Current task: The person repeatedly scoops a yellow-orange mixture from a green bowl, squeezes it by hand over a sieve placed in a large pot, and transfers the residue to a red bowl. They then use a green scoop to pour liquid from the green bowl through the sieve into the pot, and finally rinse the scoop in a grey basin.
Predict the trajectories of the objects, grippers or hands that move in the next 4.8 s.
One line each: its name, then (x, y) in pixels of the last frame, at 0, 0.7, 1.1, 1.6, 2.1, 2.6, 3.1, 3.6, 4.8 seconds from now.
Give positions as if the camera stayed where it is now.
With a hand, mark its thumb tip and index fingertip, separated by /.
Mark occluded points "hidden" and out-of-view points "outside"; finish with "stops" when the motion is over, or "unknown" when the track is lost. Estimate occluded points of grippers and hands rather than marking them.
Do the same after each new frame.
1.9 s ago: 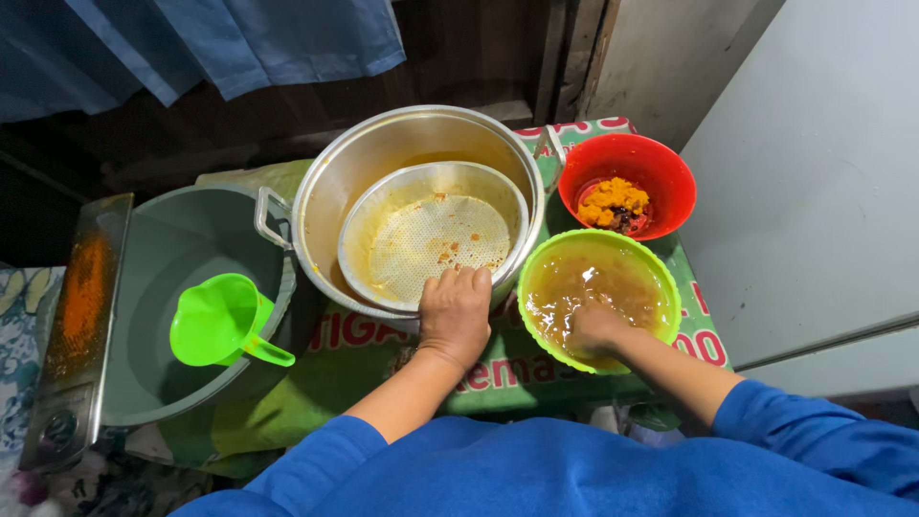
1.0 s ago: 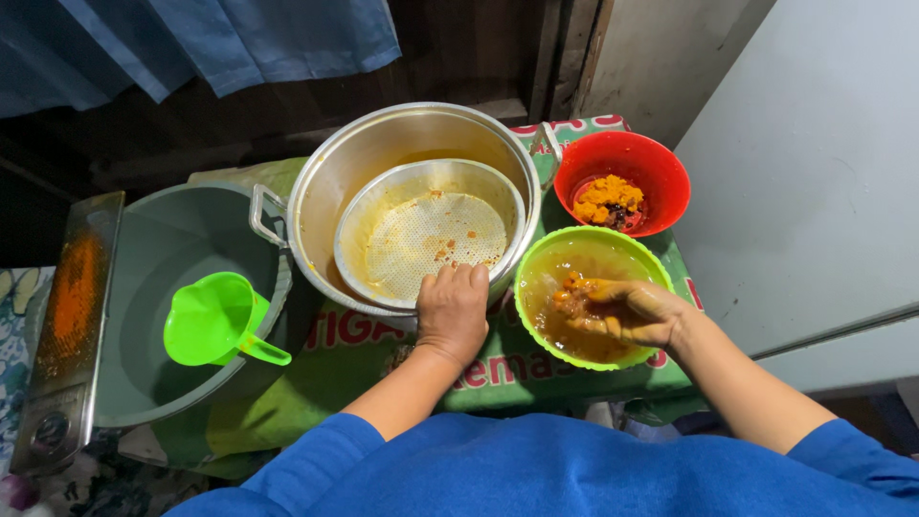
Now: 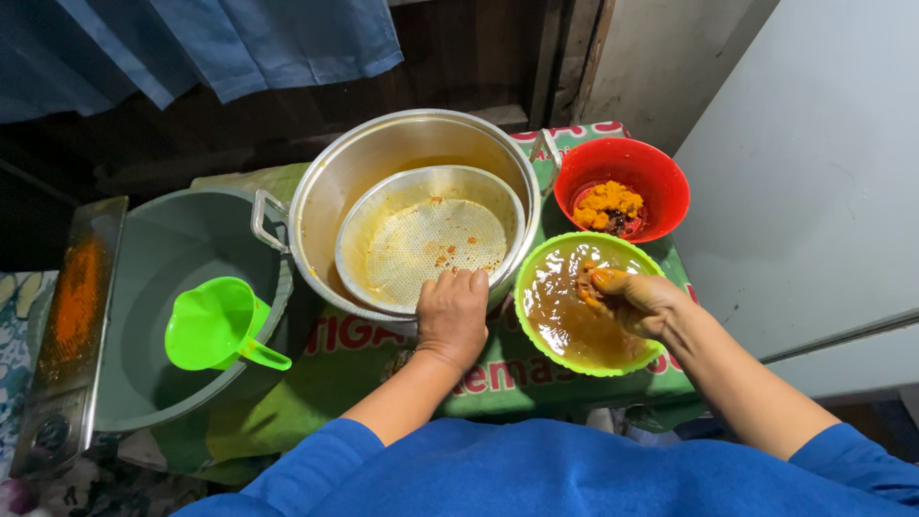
clump of brown-orange pulp: (593, 289) hidden hidden hidden (571, 319) (586, 309) (588, 302) (584, 297) hidden
right hand: (596, 276)/(585, 273) (579, 289)/(562, 273) (547, 320)/(552, 277) (563, 349)/(572, 339) (580, 324)/(565, 314) (589, 290)/(576, 286) (587, 291)/(573, 285) (574, 304)/(571, 301) (603, 312)/(603, 305)

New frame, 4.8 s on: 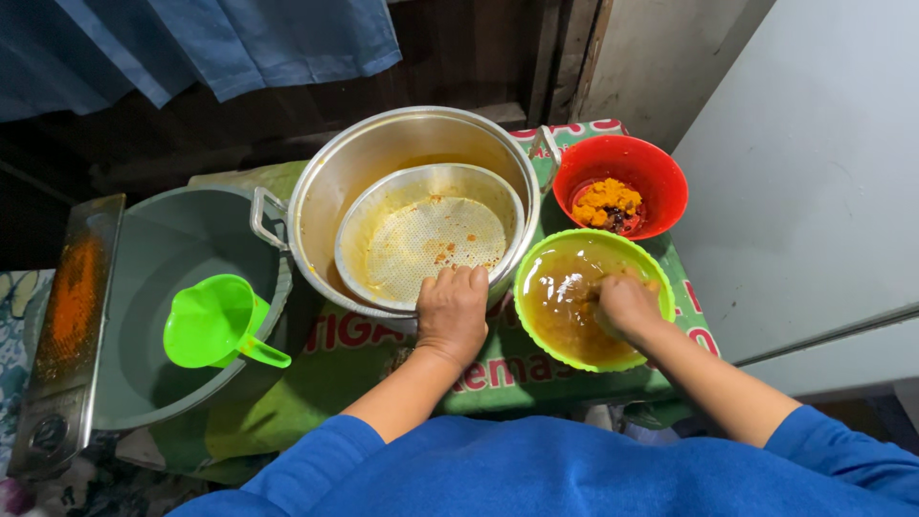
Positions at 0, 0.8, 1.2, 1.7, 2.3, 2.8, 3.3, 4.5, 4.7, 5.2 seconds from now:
clump of brown-orange pulp: hidden hidden hidden hidden (575, 326) (582, 303) (581, 297) hidden hidden hidden
right hand: (602, 309)/(603, 301) (651, 190)/(653, 184) (561, 309)/(564, 272) (570, 341)/(582, 338) (581, 300)/(564, 301) (586, 284)/(576, 286) (588, 291)/(572, 287) (600, 311)/(598, 309) (603, 308)/(603, 313) (596, 293)/(599, 288)

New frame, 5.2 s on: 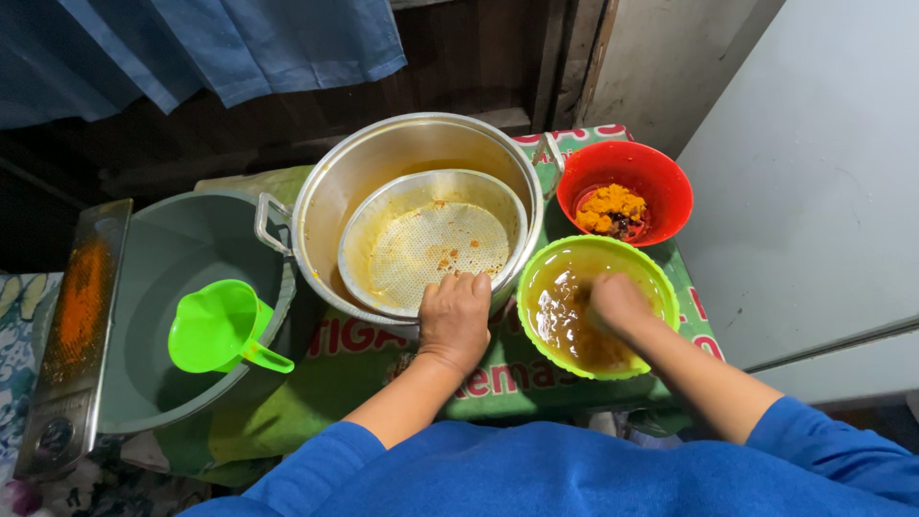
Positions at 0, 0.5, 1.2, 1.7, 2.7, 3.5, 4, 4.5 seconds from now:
right hand: (599, 297)/(602, 292) (639, 202)/(635, 199) (558, 302)/(571, 271) (562, 334)/(567, 326) (596, 308)/(575, 291) (594, 302)/(584, 286) (584, 320)/(580, 314) (591, 320)/(583, 303)

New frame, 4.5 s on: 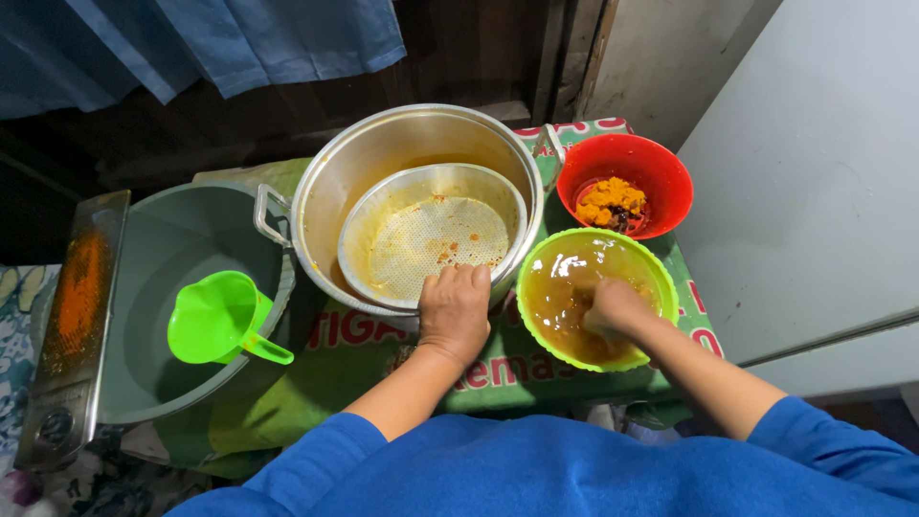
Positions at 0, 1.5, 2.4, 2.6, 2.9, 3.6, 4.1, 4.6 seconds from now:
right hand: (591, 314)/(583, 297) (560, 306)/(561, 277) (573, 344)/(556, 332) (570, 334)/(552, 318) (566, 339)/(553, 328) (592, 335)/(588, 327) (595, 282)/(590, 265) (597, 294)/(593, 291)

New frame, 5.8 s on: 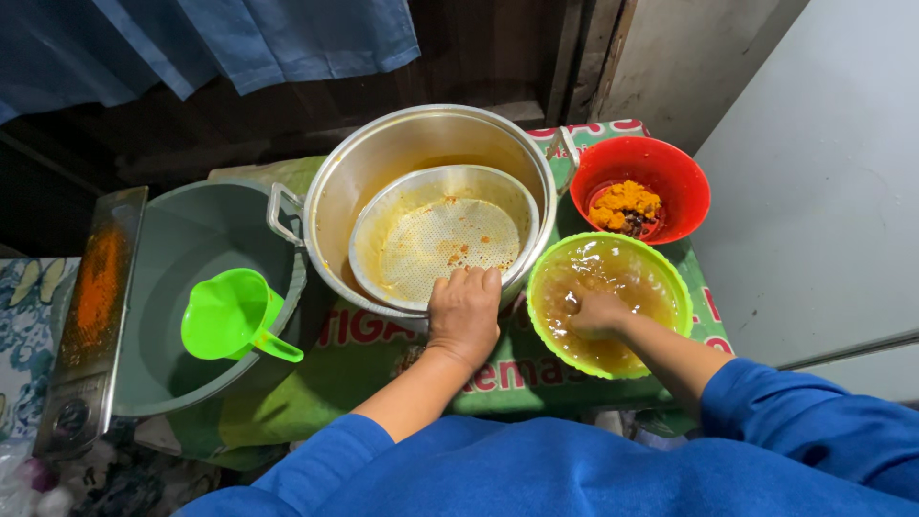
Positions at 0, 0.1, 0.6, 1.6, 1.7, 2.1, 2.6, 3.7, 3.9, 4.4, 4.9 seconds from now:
right hand: (562, 321)/(569, 290) (561, 328)/(570, 310) (590, 350)/(591, 349) (594, 308)/(588, 305) (595, 309)/(592, 307) (592, 299)/(587, 301) (597, 288)/(593, 297) (580, 327)/(582, 320) (592, 332)/(591, 322) (605, 351)/(609, 349) (599, 303)/(581, 312)

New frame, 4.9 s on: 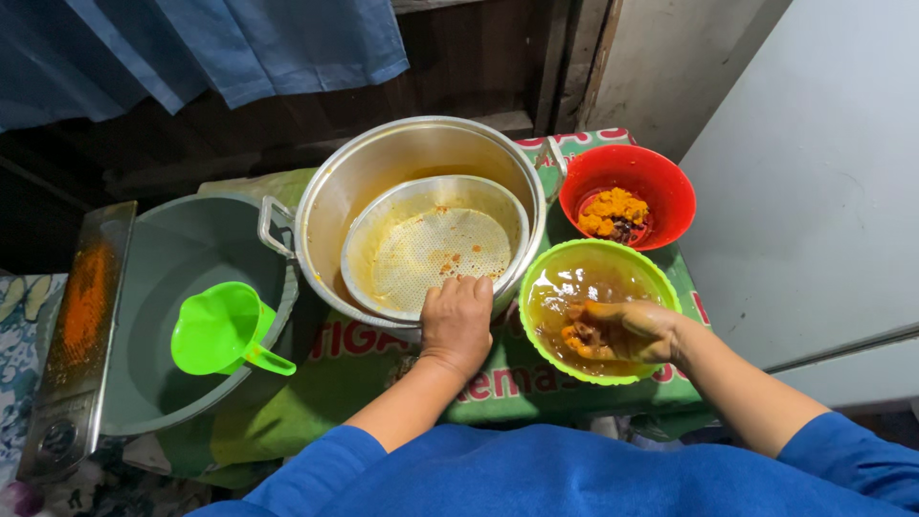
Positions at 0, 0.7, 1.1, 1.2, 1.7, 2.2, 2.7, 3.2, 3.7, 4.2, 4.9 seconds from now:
clump of brown-orange pulp: (587, 333) (594, 328) (597, 323) (596, 318) (603, 306) (611, 294) (613, 289) (632, 234) hidden hidden hidden
right hand: (588, 308)/(571, 317) (595, 308)/(579, 313) (593, 330)/(578, 314) (599, 331)/(584, 314) (609, 314)/(591, 299) (609, 308)/(599, 293) (615, 306)/(615, 290) (628, 233)/(626, 225) (569, 333)/(566, 299) (582, 354)/(583, 347) (576, 322)/(561, 315)

